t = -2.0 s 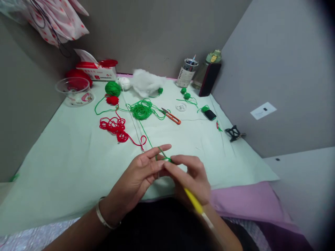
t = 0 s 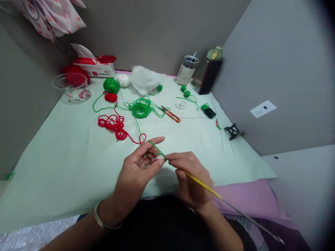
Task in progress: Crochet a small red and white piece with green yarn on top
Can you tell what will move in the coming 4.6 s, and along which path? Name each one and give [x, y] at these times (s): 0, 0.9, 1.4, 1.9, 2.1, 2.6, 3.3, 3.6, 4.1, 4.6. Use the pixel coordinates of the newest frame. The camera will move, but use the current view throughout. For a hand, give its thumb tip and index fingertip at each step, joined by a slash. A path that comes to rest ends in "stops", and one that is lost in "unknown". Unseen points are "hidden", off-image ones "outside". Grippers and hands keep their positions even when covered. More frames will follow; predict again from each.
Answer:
yellow-handled crochet hook: [202, 184] [183, 201] [187, 202] [189, 192] [193, 178] [193, 178] [192, 178] [193, 159] [200, 149] [200, 150]
left hand: [166, 156]/[164, 138] [162, 154]/[165, 142] [161, 162]/[165, 146] [170, 164]/[165, 144] [167, 164]/[161, 141] [162, 155]/[164, 139] [164, 153]/[166, 141] [167, 158]/[165, 144] stops
right hand: [179, 169]/[167, 166] [168, 173]/[158, 168] [169, 170]/[161, 162] [168, 167]/[167, 155] [171, 165]/[162, 150] unknown

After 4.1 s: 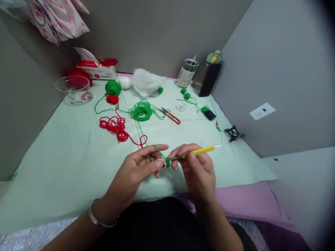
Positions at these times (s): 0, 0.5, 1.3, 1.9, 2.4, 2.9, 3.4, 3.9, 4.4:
yellow-handled crochet hook: [201, 151] [201, 152] [200, 148] [205, 191] [209, 166] [181, 187] [192, 154] [197, 149] [197, 133]
small red, white and green crochet piece: [166, 163] [166, 161] [166, 161] [162, 159] [161, 157] [159, 159] [167, 161] [161, 164] [167, 145]
left hand: [166, 159]/[168, 147] [168, 160]/[168, 147] [167, 159]/[168, 146] [164, 158]/[165, 145] [166, 156]/[167, 143] [166, 155]/[167, 141] [170, 160]/[168, 149] [168, 160]/[169, 146] [167, 136]/[164, 141]
right hand: [188, 152]/[178, 156] [185, 151]/[176, 154] [188, 148]/[180, 153] [179, 173]/[167, 169] [183, 160]/[173, 158] [169, 164]/[162, 157] [175, 152]/[167, 153] [184, 149]/[176, 153] [179, 131]/[169, 134]

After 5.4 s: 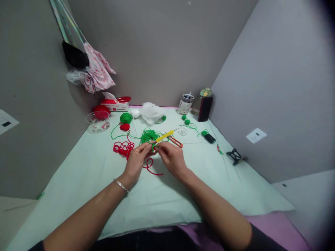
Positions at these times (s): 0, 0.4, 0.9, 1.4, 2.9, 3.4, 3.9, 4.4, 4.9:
yellow-handled crochet hook: [164, 136] [163, 135] [167, 142] [167, 154] [157, 158] [158, 159] [160, 160] [162, 164] [168, 170]
small red, white and green crochet piece: [153, 146] [152, 147] [153, 148] [151, 148] [149, 146] [149, 145] [150, 147] [152, 149] [151, 159]
orange thread snips: [175, 142] [175, 142] [175, 142] [173, 138] [169, 142] [166, 147] [160, 148] [160, 149] [176, 139]
left hand: [155, 144]/[156, 146] [154, 143]/[154, 143] [156, 145]/[155, 145] [154, 148]/[152, 146] [151, 146]/[151, 140] [150, 145]/[150, 139] [152, 146]/[152, 140] [154, 148]/[155, 142] [151, 153]/[153, 148]
right hand: [156, 148]/[155, 151] [156, 146]/[157, 149] [158, 146]/[160, 151] [171, 139]/[170, 139] [170, 144]/[171, 145] [166, 144]/[166, 153] [161, 148]/[162, 154] [163, 147]/[163, 152] [156, 170]/[150, 154]

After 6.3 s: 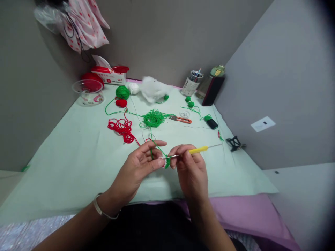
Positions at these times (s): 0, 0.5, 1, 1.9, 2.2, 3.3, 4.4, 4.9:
yellow-handled crochet hook: [196, 150] [210, 170] [193, 195] [201, 161] [202, 153] [211, 168] [194, 189] [185, 187]
left hand: [168, 159]/[166, 144] [167, 160]/[166, 146] [169, 159]/[168, 144] [172, 160]/[172, 146] [172, 160]/[172, 148] [168, 160]/[167, 143] stops
right hand: [184, 150]/[177, 154] [185, 164]/[175, 163] [170, 168]/[163, 161] [180, 155]/[174, 154] [189, 152]/[181, 156] [188, 162]/[179, 164] [169, 166]/[166, 160] [170, 165]/[162, 162]

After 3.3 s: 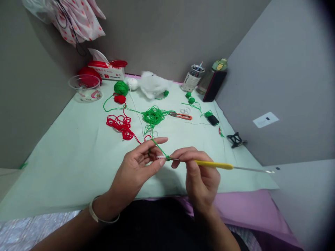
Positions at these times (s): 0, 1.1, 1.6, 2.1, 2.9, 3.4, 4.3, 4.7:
yellow-handled crochet hook: [213, 165] [194, 186] [185, 185] [203, 157] [199, 152] [208, 153] [197, 169] [201, 156]
left hand: [168, 157]/[167, 139] [171, 155]/[170, 138] [170, 153]/[169, 138] [169, 154]/[166, 137] [170, 155]/[170, 139] [167, 154]/[167, 139] [172, 152]/[169, 136] [170, 150]/[168, 136]
right hand: [188, 159]/[179, 161] [169, 163]/[166, 157] [170, 162]/[162, 159] [180, 152]/[174, 152] [182, 150]/[175, 150] [190, 152]/[179, 153] [170, 156]/[165, 150] [182, 150]/[173, 151]

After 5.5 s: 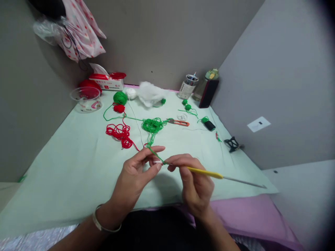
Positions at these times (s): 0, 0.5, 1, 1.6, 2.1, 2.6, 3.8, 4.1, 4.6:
yellow-handled crochet hook: [204, 172] [203, 161] [198, 173] [199, 155] [183, 192] [184, 183] [179, 197] [199, 163] [204, 158]
left hand: [164, 161]/[164, 149] [164, 157]/[163, 143] [164, 157]/[166, 148] [165, 160]/[164, 146] [164, 160]/[164, 147] [166, 161]/[164, 144] [165, 162]/[161, 141] [164, 157]/[164, 142] [165, 160]/[164, 145]
right hand: [182, 166]/[171, 165] [184, 158]/[174, 161] [177, 163]/[169, 159] [185, 156]/[175, 159] [169, 168]/[160, 163] [167, 166]/[160, 159] [166, 172]/[158, 165] [183, 158]/[173, 160] [187, 157]/[177, 160]

